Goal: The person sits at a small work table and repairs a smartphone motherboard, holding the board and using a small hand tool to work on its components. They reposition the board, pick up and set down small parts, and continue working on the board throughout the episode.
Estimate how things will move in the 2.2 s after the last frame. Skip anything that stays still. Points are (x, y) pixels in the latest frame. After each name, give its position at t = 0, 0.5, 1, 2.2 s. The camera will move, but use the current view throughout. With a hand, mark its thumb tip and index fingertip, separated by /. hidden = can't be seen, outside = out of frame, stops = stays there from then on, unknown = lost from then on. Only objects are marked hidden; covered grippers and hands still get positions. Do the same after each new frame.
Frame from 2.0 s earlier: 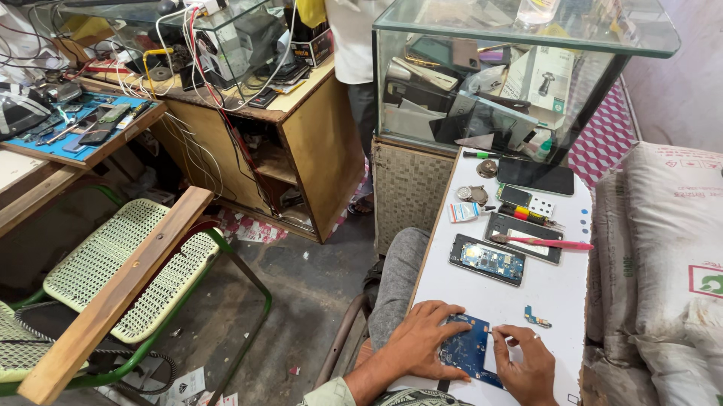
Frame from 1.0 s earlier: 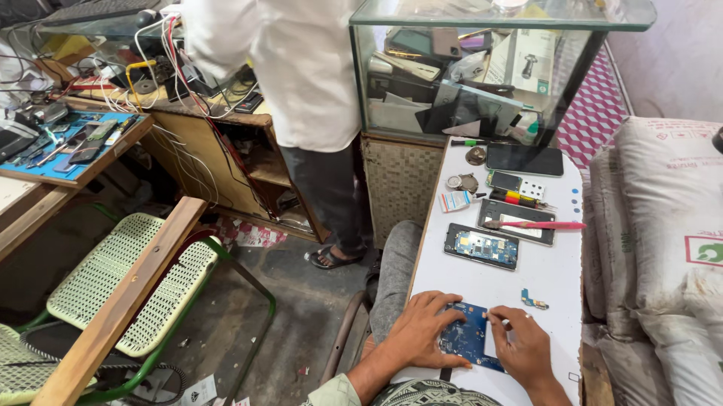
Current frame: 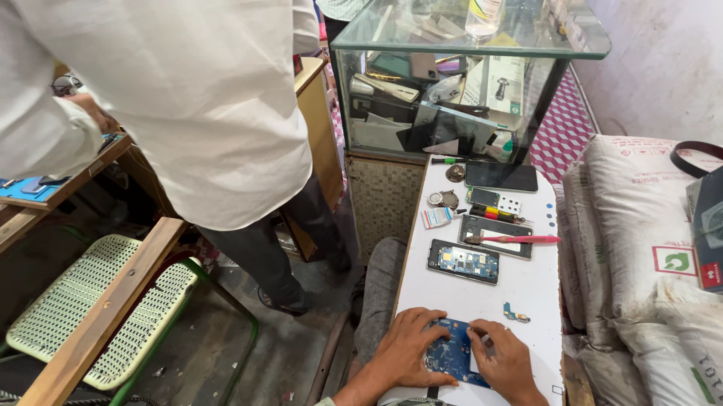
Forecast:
left hand: (454, 387)/(445, 339) (453, 384)/(446, 340) (451, 375)/(446, 332) (451, 371)/(447, 331)

